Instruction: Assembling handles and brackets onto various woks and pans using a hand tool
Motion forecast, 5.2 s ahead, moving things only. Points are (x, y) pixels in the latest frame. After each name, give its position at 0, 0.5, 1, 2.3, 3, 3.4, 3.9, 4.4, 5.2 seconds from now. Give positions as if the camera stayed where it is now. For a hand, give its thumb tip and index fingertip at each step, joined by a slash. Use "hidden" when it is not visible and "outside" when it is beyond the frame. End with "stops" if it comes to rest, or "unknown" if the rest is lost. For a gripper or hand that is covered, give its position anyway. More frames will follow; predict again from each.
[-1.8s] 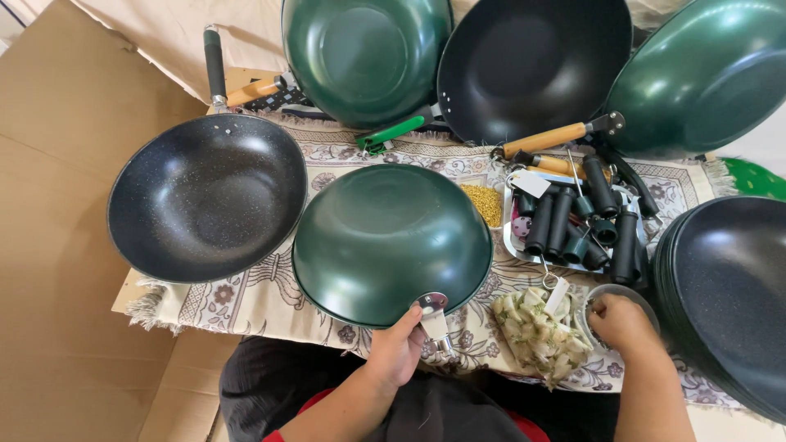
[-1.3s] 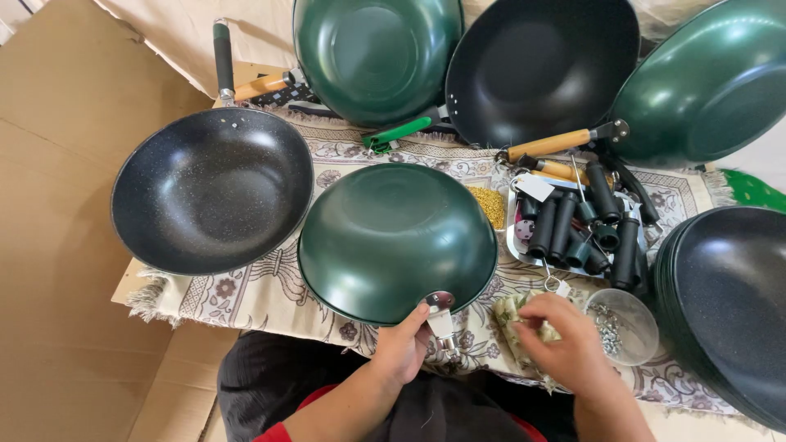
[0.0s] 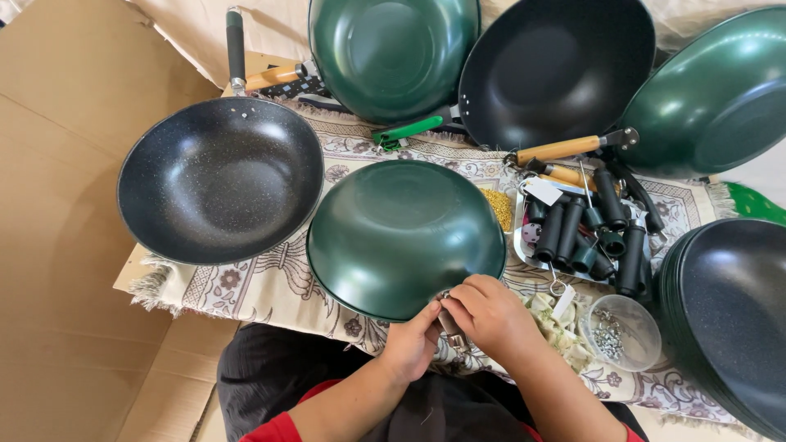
right hand: (449, 296)/(455, 300) (456, 299)/(448, 291) (453, 298)/(451, 293) (475, 300)/(454, 292) (468, 299)/(455, 292) (462, 299)/(453, 293) (454, 295)/(453, 296) (455, 294)/(453, 294) (488, 298)/(493, 283)

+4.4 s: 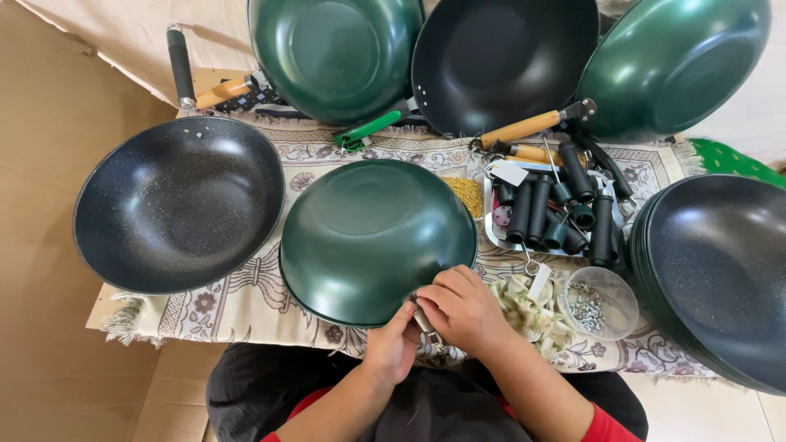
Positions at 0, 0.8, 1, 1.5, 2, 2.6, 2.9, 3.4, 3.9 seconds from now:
metal handle bracket: (424, 320) (417, 310) (417, 309) (417, 308) (412, 307) (412, 304) (417, 303) (422, 306) (431, 299)
left hand: (412, 304)/(408, 285) (400, 301)/(412, 291) (400, 302)/(404, 286) (397, 306)/(415, 295) (388, 308)/(403, 299) (390, 306)/(404, 304) (396, 307)/(410, 304) (401, 309)/(414, 305) (412, 345)/(405, 345)
right hand: (422, 293)/(421, 293) (459, 292)/(461, 276) (551, 278)/(551, 273) (593, 298)/(585, 293) (573, 292)/(579, 289) (587, 290)/(586, 283) (525, 309)/(527, 302) (450, 300)/(440, 285) (448, 278)/(452, 293)

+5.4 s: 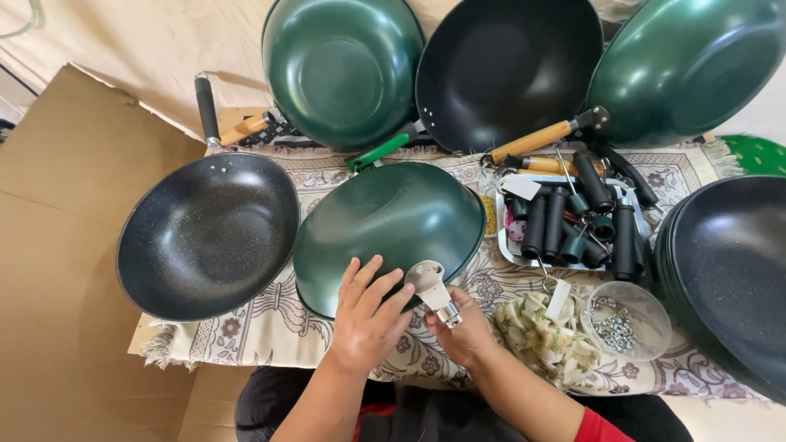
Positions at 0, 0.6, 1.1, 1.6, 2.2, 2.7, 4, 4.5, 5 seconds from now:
green wok without a handle: (388, 238) (387, 230) (389, 232) (390, 232) (386, 231) (383, 244) (381, 268) stops
metal handle bracket: (431, 289) (438, 288) (433, 290) (434, 293) (428, 291) (421, 289) (394, 323) (388, 323) (384, 324)
left hand: (409, 301)/(411, 290) (417, 295)/(412, 283) (415, 292)/(409, 283) (415, 292)/(409, 282) (395, 293)/(401, 283) (392, 302)/(396, 291) (377, 335)/(368, 318) (372, 333)/(361, 316) (371, 336)/(358, 317)
right hand: (432, 298)/(438, 293) (442, 278)/(443, 275) (507, 322)/(505, 315) (547, 344)/(540, 333) (518, 318)/(508, 303) (428, 314)/(415, 299) (604, 326)/(578, 313) (580, 318)/(579, 322) (585, 326)/(577, 317)

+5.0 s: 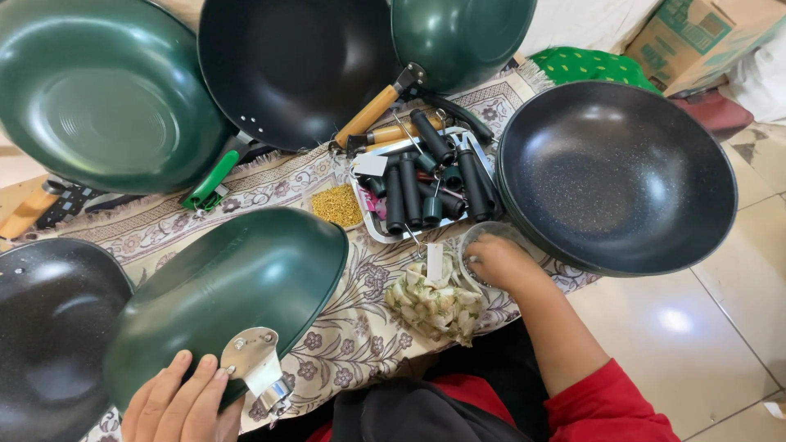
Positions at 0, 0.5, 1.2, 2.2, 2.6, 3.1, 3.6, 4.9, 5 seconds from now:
green wok without a handle: (226, 307) (226, 304) (219, 312) (186, 337) (184, 341) (149, 356) stops
metal handle bracket: (257, 366) (255, 362) (262, 360) (257, 368) (262, 366) (260, 392) (264, 388) (269, 393) (268, 395)
left hand: (246, 386)/(222, 374) (242, 381)/(221, 370) (238, 398)/(232, 370) (222, 394)/(230, 373) (228, 379)/(233, 376) (217, 391)/(214, 388) (219, 394)/(221, 387) stops
right hand: (476, 265)/(469, 259) (480, 256)/(468, 255) (485, 251)/(477, 250) (494, 244)/(492, 240) (380, 296)/(373, 297) (244, 359)/(242, 359) (238, 369)/(248, 365) (249, 363)/(269, 344) (246, 365)/(273, 339)

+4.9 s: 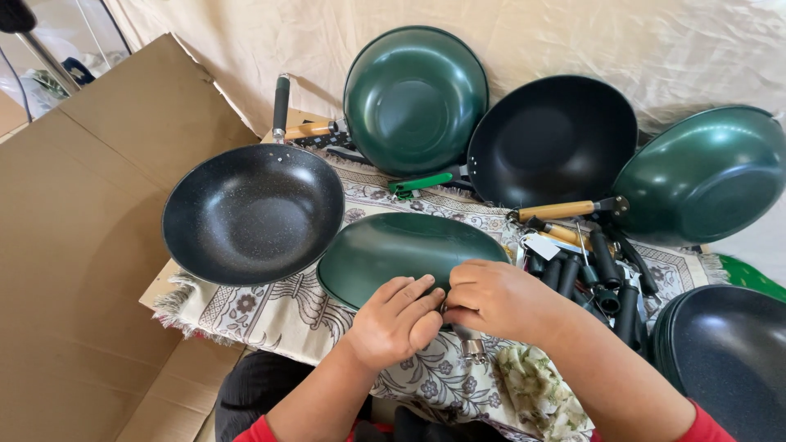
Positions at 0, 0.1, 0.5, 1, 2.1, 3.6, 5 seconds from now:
green wok without a handle: (413, 262) (412, 262) (412, 262) (413, 260) (416, 260) (417, 261) (438, 269)
left hand: (437, 316)/(437, 312) (437, 318)/(437, 311) (435, 316)/(433, 313) (435, 315)/(434, 313) (437, 314)/(437, 309) (438, 308)/(435, 312) (448, 331)/(445, 318)
right hand: (441, 313)/(459, 310) (438, 313)/(465, 309) (462, 305)/(448, 312) (456, 309)/(444, 303) (456, 310)/(447, 309) (453, 308)/(450, 308) (449, 317)/(457, 319)

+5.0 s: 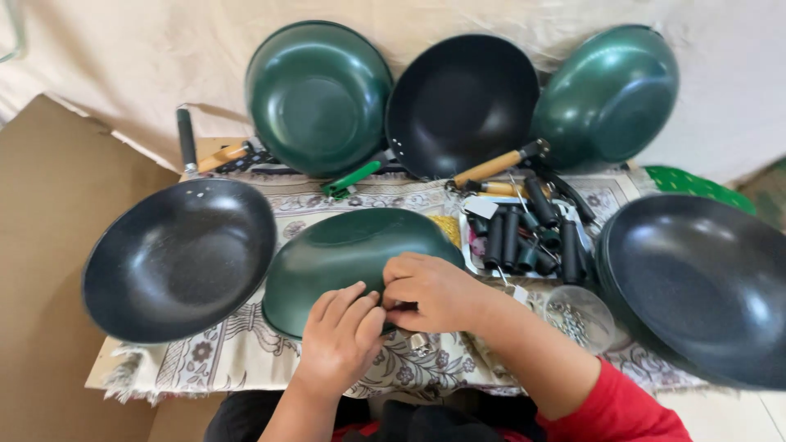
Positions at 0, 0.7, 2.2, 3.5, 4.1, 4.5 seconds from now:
green wok without a handle: (359, 266) (374, 292) (373, 290) (375, 287) (373, 282) (366, 277)
metal handle bracket: (414, 333) (418, 355) (413, 360) (418, 355) (415, 345) (393, 338)
left hand: (382, 325)/(379, 312) (394, 351)/(422, 335) (391, 347)/(417, 337) (396, 347)/(415, 335) (389, 338)/(413, 323) (385, 325)/(394, 311)
right hand: (385, 310)/(393, 309) (590, 334)/(584, 330) (553, 329)/(554, 334) (451, 353)/(450, 346) (407, 334)/(410, 297) (392, 320)/(386, 287)

